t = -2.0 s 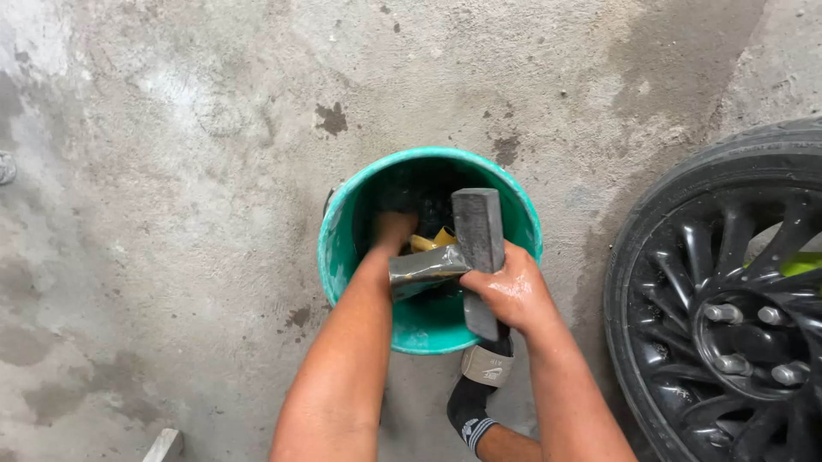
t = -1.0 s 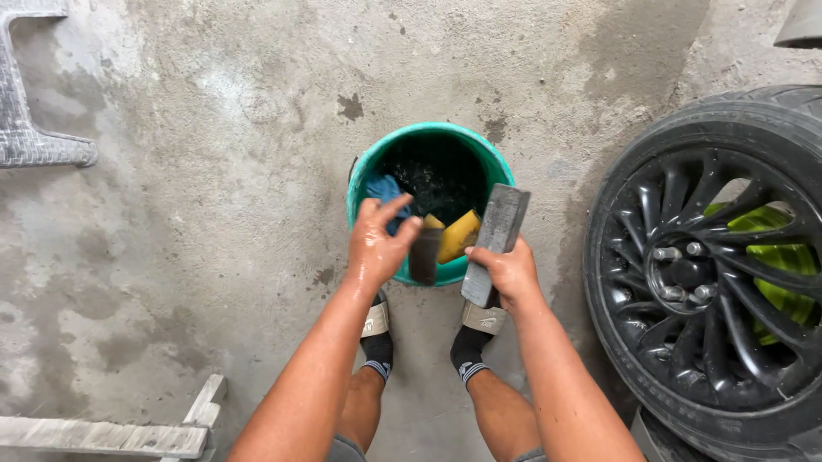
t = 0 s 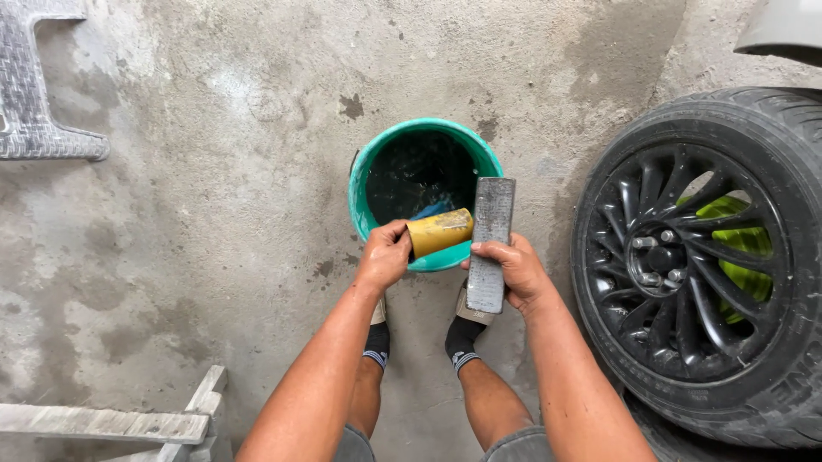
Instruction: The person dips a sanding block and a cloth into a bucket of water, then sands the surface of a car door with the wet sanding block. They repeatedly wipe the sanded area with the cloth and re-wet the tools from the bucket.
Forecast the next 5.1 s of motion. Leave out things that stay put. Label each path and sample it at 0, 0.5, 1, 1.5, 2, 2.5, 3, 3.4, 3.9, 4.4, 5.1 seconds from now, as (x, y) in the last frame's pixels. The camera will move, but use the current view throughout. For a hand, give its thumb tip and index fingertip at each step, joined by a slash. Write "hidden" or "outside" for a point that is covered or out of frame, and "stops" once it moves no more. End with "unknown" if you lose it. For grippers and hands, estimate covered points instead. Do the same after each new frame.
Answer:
dark gray sanding block: (491, 244) (500, 261) (519, 274) (530, 316) outside outside outside outside outside outside outside
yellow-backed sandpaper sheet: (439, 232) (444, 242) (462, 245) (461, 300) outside outside outside outside outside outside outside
blue cloth: (433, 210) (415, 230) (423, 225) (397, 460) hidden hidden hidden hidden hidden hidden hidden
left hand: (411, 230)/(422, 227) (419, 238)/(415, 232) (439, 241)/(428, 227) (423, 311)/(447, 283) outside outside outside outside outside outside outside
right hand: (478, 245)/(473, 240) (481, 267)/(481, 251) (506, 281)/(497, 265) (525, 328)/(511, 297) outside outside outside outside outside outside outside

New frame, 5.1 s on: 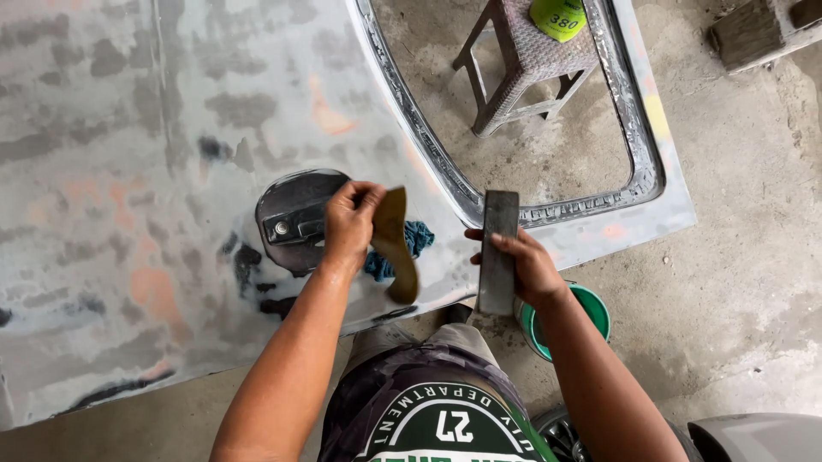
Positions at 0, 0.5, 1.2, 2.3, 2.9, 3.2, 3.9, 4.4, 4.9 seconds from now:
dark gray sanding block: (498, 253) (461, 249) (455, 224) (453, 227) (440, 237) (441, 235) (468, 229) stops
yellow-backed sandpaper sheet: (394, 244) (448, 237) (451, 225) (449, 224) (437, 230) (441, 229) (471, 218) (469, 216) (478, 211)
left hand: (381, 189)/(380, 189) (440, 177)/(426, 184) (458, 261)/(431, 214) (449, 262)/(421, 217) (441, 260)/(436, 217) (441, 259)/(427, 214) (462, 268)/(428, 216) (463, 268)/(430, 217) (455, 256)/(449, 212)
right hand: (491, 241)/(476, 222) (466, 205)/(438, 205) (478, 187)/(449, 190) (485, 191)/(450, 186) (484, 174)/(481, 171) (495, 175)/(487, 177) (518, 184)/(459, 170) (521, 168)/(468, 172) (497, 200)/(466, 186)

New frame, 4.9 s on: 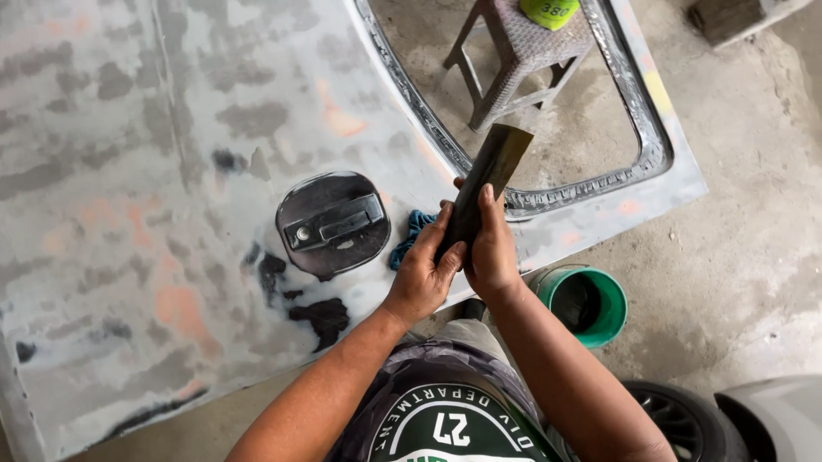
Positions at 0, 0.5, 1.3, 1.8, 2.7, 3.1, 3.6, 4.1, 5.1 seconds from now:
dark gray sanding block: (473, 212) (471, 225) (529, 254) (581, 265) (559, 270) (485, 292) (503, 272) (558, 235) (510, 258)
yellow-backed sandpaper sheet: (480, 199) (482, 208) (522, 251) (577, 263) (554, 268) (489, 291) (506, 269) (551, 236) (507, 258)
blue cloth: (412, 237) (412, 237) (421, 230) (519, 253) (431, 242) (451, 218) (452, 219) (448, 219) (463, 315)
left hand: (462, 246)/(451, 203) (454, 241)/(463, 206) (425, 277)/(426, 235) (489, 286)/(494, 264) (421, 260)/(437, 231) (447, 245)/(457, 211) (447, 240)/(455, 203) (450, 237)/(459, 201) (455, 319)/(469, 300)
right hand: (498, 186)/(466, 176) (492, 217)/(472, 197) (528, 242)/(543, 222) (571, 260)/(598, 244) (547, 258)/(580, 249) (460, 291)/(486, 267) (477, 272)/(512, 252) (539, 226)/(581, 218) (510, 261)/(542, 252)

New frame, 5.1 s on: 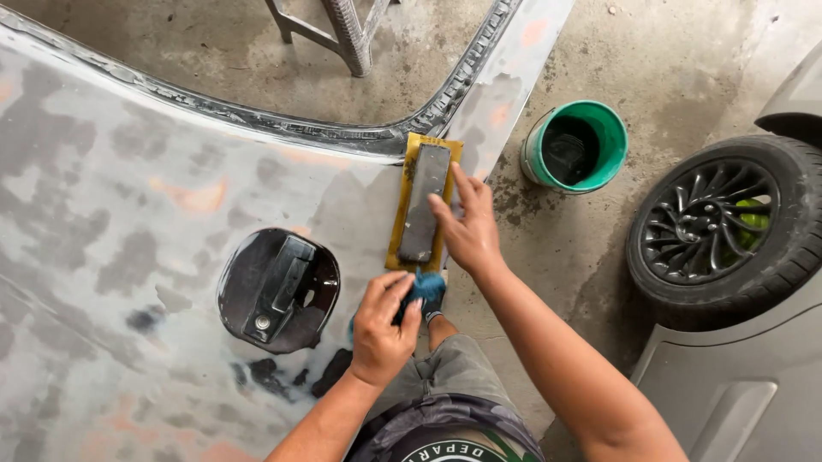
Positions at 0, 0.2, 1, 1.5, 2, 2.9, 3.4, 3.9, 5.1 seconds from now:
dark gray sanding block: (425, 203) (425, 203) (401, 265) (463, 131) (444, 182) (461, 148) (465, 124) (449, 182) (414, 286)
yellow-backed sandpaper sheet: (424, 204) (424, 204) (399, 267) (458, 139) (440, 185) (457, 151) (462, 128) (444, 185) (411, 288)
blue cloth: (419, 296) (453, 245) (505, 206) (479, 213) (488, 202) (486, 214) (493, 216) (509, 185) (491, 96)
left hand: (416, 304)/(413, 278) (446, 252)/(441, 234) (404, 287)/(424, 250) (476, 151)/(484, 113) (466, 208)/(461, 168) (466, 169)/(478, 130) (475, 150)/(485, 117) (445, 198)/(464, 165) (418, 293)/(430, 262)
right hand: (430, 200)/(455, 161) (442, 280)/(471, 220) (507, 200)/(522, 177) (481, 210)/(482, 191) (486, 197)/(496, 181) (496, 204)/(488, 197) (508, 202)/(499, 196) (525, 175)/(520, 166) (489, 117)/(484, 89)

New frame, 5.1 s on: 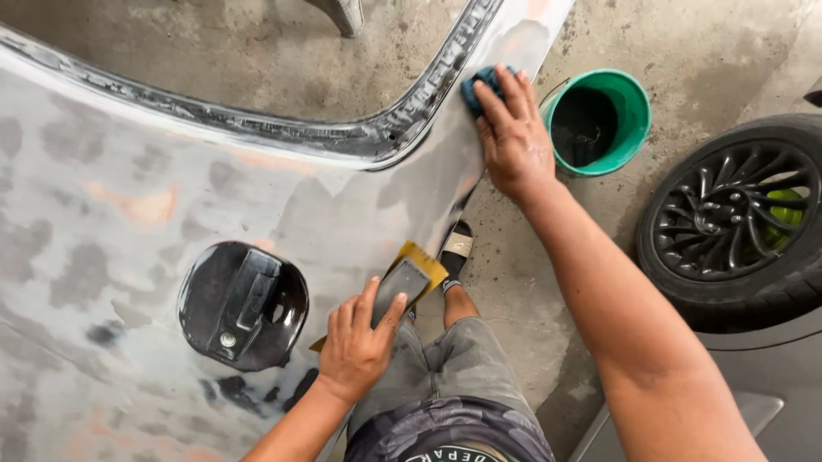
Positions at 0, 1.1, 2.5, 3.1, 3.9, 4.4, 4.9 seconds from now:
dark gray sanding block: (384, 308) (421, 227) (362, 288) (350, 280) (388, 220) (342, 264) (368, 291)
yellow-backed sandpaper sheet: (381, 309) (417, 230) (360, 289) (348, 281) (386, 221) (340, 265) (366, 292)
blue cloth: (487, 90) (512, 63) (510, 73) (513, 71) (512, 70) (511, 65) (508, 71)
left hand: (389, 315)/(403, 285) (426, 246)/(440, 212) (374, 299)/(387, 266) (357, 293)/(373, 262) (390, 235)/(412, 204) (351, 284)/(362, 254) (374, 310)/(385, 276)
right hand: (483, 115)/(479, 80) (517, 87)/(511, 54) (517, 94)/(510, 61) (520, 94)/(516, 61) (520, 96)/(514, 64) (518, 95)/(514, 61) (513, 93)/(510, 62)

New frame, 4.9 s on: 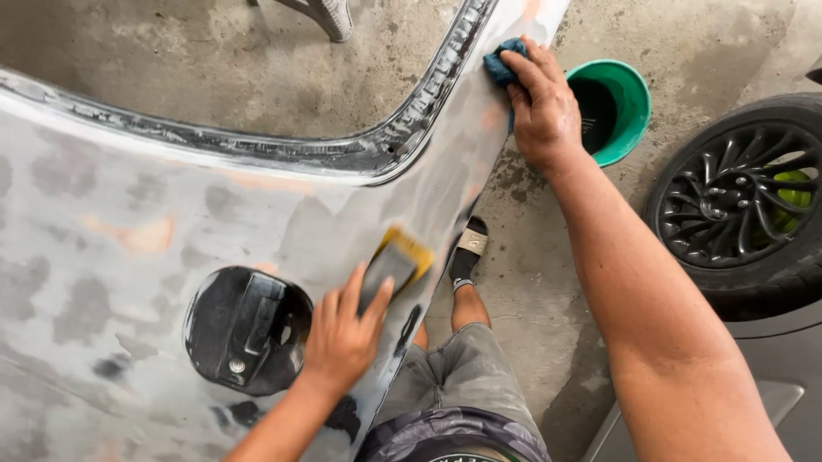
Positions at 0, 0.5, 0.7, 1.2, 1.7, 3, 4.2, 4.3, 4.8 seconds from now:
dark gray sanding block: (372, 293) (435, 198) (392, 314) (410, 244) (457, 109) (436, 157) (444, 171) (450, 153) (422, 228)
yellow-backed sandpaper sheet: (371, 294) (432, 201) (391, 315) (407, 248) (451, 116) (432, 163) (440, 175) (444, 160) (419, 231)
blue cloth: (506, 63) (501, 65) (497, 66) (521, 45) (518, 47) (519, 60) (518, 73) stops
left hand: (379, 311)/(389, 277) (434, 219)/(453, 180) (400, 326)/(410, 291) (412, 264)/(429, 227) (454, 133)/(475, 93) (435, 179)/(456, 141) (442, 185)/(462, 151) (449, 179)/(468, 138) (433, 241)/(443, 205)
right hand: (512, 85)/(507, 53) (508, 87)/(503, 56) (507, 87)/(499, 55) (523, 72)/(519, 38) (526, 68)/(521, 39) (522, 85)/(517, 56) (522, 95)/(518, 63) stops

